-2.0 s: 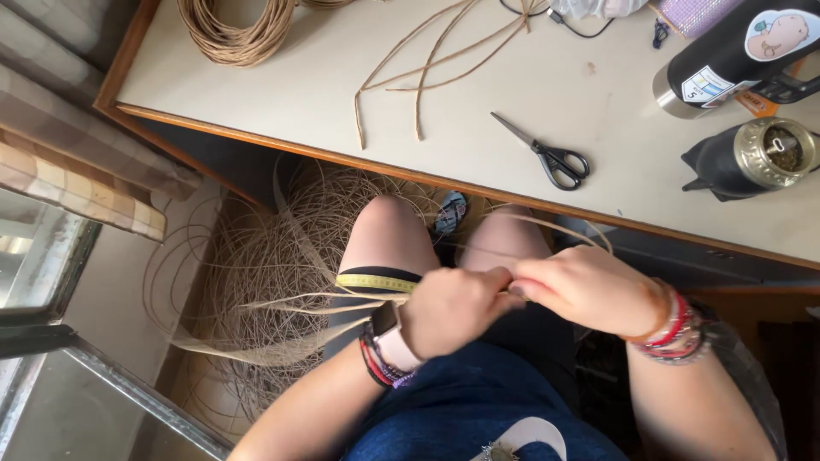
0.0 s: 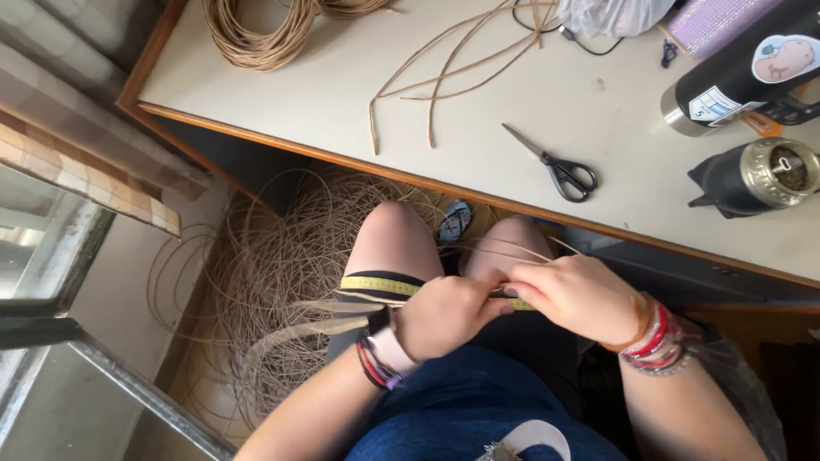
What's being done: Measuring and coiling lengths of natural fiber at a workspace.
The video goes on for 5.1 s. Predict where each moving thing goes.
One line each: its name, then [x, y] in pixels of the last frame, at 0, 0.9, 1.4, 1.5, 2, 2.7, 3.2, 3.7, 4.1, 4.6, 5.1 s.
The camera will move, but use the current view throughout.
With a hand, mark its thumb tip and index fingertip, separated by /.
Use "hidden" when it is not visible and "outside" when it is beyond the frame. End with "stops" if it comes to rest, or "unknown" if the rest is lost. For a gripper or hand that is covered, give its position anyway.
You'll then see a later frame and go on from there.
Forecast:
bundle of tan fiber strands: [502, 289] [503, 264] [508, 281] [509, 268] [510, 289] [508, 270] [512, 295] [508, 293] [475, 250] [472, 263] [517, 286]
left hand: [501, 305]/[492, 276] [411, 274]/[422, 273] [480, 290]/[463, 291] [417, 274]/[412, 282] [483, 287]/[476, 293] [429, 274]/[436, 277] [502, 306]/[491, 295] [509, 315]/[500, 280] [382, 267]/[366, 274] [367, 275]/[371, 279] [509, 291]/[510, 283]
right hand: [525, 289]/[539, 294] [601, 277]/[613, 291] [552, 291]/[566, 296] [598, 282]/[616, 293] [543, 291]/[533, 291] [576, 286]/[589, 293] [532, 298]/[521, 298] [526, 296]/[542, 304] [580, 280]/[586, 285] [583, 281]/[560, 263] [535, 276]/[523, 271]

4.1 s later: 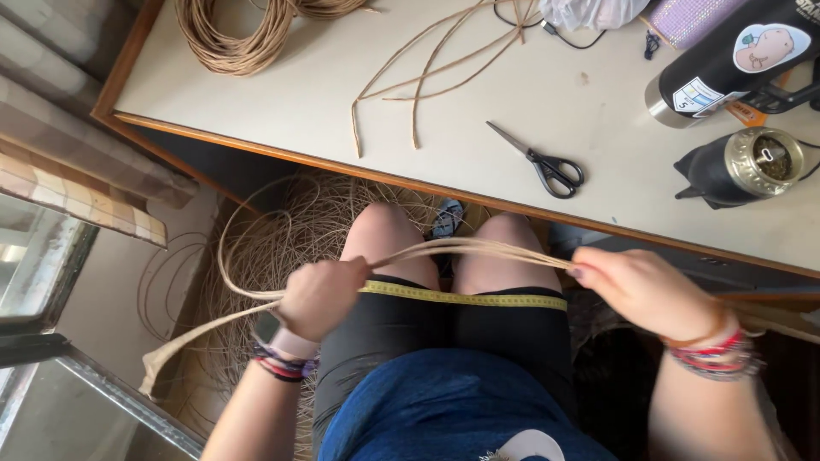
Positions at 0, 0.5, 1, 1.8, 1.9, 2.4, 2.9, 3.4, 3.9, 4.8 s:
black-handled scissors: [537, 160] [537, 160] [537, 160] [534, 241] [525, 284] [501, 282] [558, 172] [541, 137] stops
bundle of tan fiber strands: [468, 247] [465, 260] [511, 282] [406, 234] [412, 238] [456, 292] [443, 252] [426, 235] [469, 246] [422, 216]
left hand: [374, 268]/[359, 275] [360, 277]/[364, 280] [504, 287]/[503, 279] [399, 250]/[405, 270] [407, 254]/[412, 273] [453, 308]/[448, 331] [442, 265]/[441, 294] [428, 246]/[432, 277] [463, 262]/[482, 275] [428, 228]/[455, 224]
right hand: [574, 274]/[580, 279] [577, 274]/[554, 257] [528, 272]/[516, 266] [531, 271]/[519, 254] [529, 313]/[514, 298] [509, 313]/[494, 320] [557, 205]/[570, 178] [484, 265]/[474, 268] [466, 233]/[467, 235] [476, 253]/[482, 227]

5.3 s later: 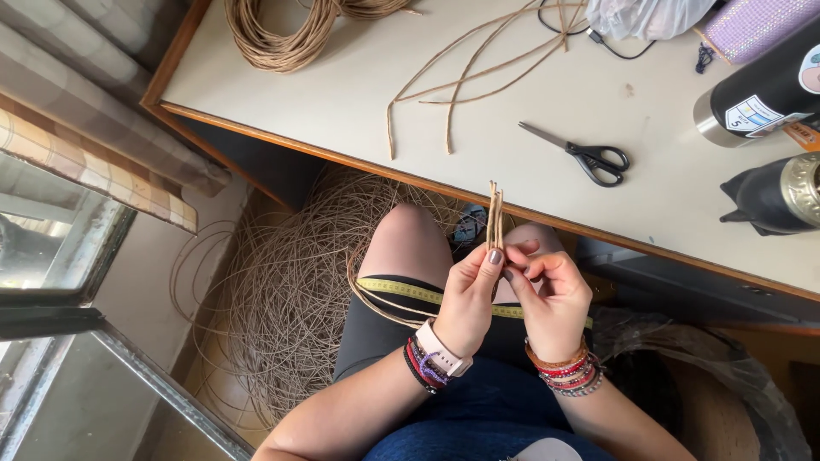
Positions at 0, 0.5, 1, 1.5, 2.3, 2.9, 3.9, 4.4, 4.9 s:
bundle of tan fiber strands: [495, 237] [469, 207] [435, 247] [502, 286] [497, 259] [503, 267] [513, 303] [503, 277] [492, 257]
left hand: [502, 246]/[530, 258] [471, 213]/[490, 232] [349, 205]/[372, 206] [470, 286]/[473, 265] [383, 263]/[381, 270] [417, 266]/[418, 252] [517, 323]/[499, 286] [416, 287]/[412, 276] [394, 261]/[390, 262]
right hand: [508, 268]/[528, 281] [502, 261]/[488, 248] [547, 264]/[540, 257] [550, 289]/[543, 285] [622, 289]/[632, 293] [599, 291]/[605, 296] [539, 306]/[544, 311] [601, 299]/[608, 306] [603, 281]/[627, 292]

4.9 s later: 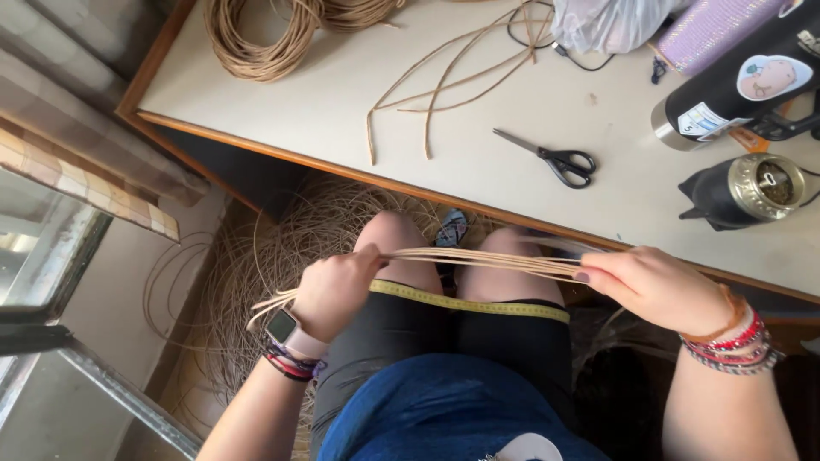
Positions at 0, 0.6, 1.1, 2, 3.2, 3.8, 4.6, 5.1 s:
bundle of tan fiber strands: [477, 259] [490, 267] [502, 275] [491, 290] [480, 274] [485, 279] [496, 286] [501, 299]
left hand: [381, 267]/[377, 268] [382, 272]/[387, 272] [437, 287]/[449, 280] [444, 300]/[438, 277] [413, 289]/[400, 274] [415, 297]/[409, 293] [461, 277]/[449, 287] [488, 308]/[478, 294]
right hand: [582, 277]/[604, 287] [591, 286]/[617, 297] [560, 285]/[569, 288] [559, 297]/[561, 300] [563, 287]/[567, 291] [555, 289]/[561, 294] [535, 291]/[518, 283] [517, 294]/[503, 290]

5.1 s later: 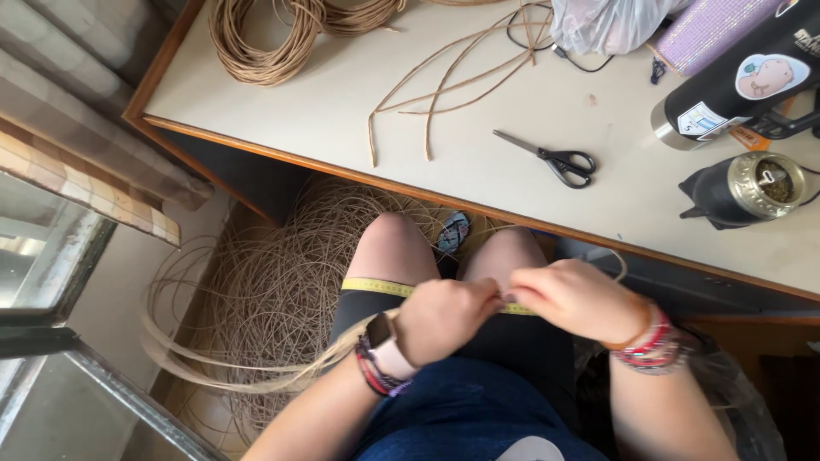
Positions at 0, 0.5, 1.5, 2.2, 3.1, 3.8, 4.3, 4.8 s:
black-handled scissors: [548, 156] [548, 156] [548, 156] [548, 156] [554, 286] [574, 209] [564, 145] [564, 145]
bundle of tan fiber strands: [505, 298] [492, 299] [463, 274] [519, 280] [461, 230] [493, 257] [467, 278] [481, 187]
left hand: [492, 307]/[482, 293] [498, 312]/[487, 287] [398, 292]/[393, 283] [515, 285]/[513, 292] [455, 240]/[458, 260] [483, 266]/[484, 277] [481, 274]/[475, 280] [344, 248]/[349, 249]
right hand: [521, 293]/[507, 289] [503, 293]/[522, 299] [545, 283]/[522, 270] [543, 268]/[520, 262] [564, 291]/[538, 301] [558, 243]/[574, 223] [481, 289]/[464, 218] [620, 222]/[612, 256]

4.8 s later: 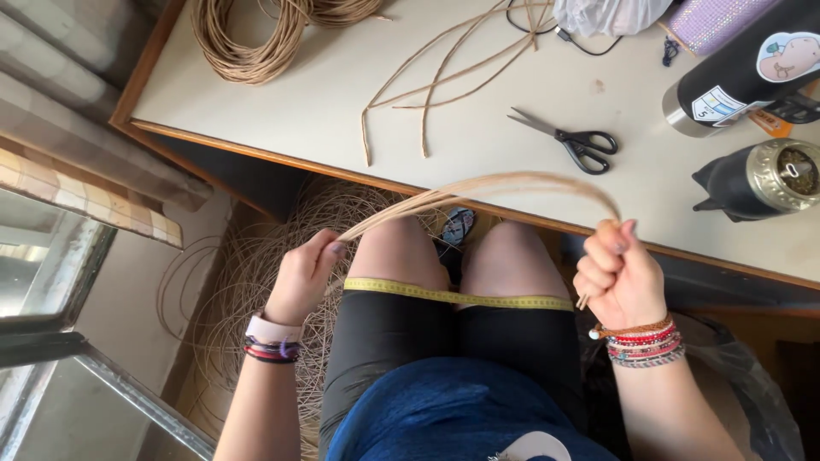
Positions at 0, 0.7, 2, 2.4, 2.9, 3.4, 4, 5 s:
bundle of tan fiber strands: [480, 183] [456, 295] [564, 219] [489, 312] [499, 249] [482, 313] [567, 228] [596, 228]
left hand: [342, 248]/[347, 248] [395, 298]/[395, 295] [463, 326]/[443, 333] [369, 250]/[368, 255] [492, 355]/[476, 342] [451, 276]/[462, 274] [419, 276]/[415, 269] [477, 315]/[460, 319]
right hand: [626, 218]/[618, 253] [515, 302]/[523, 325] [574, 264]/[552, 284] [603, 333]/[584, 349] [477, 299]/[491, 301] [520, 364]/[518, 366] [654, 246]/[629, 272] [551, 261]/[525, 265]

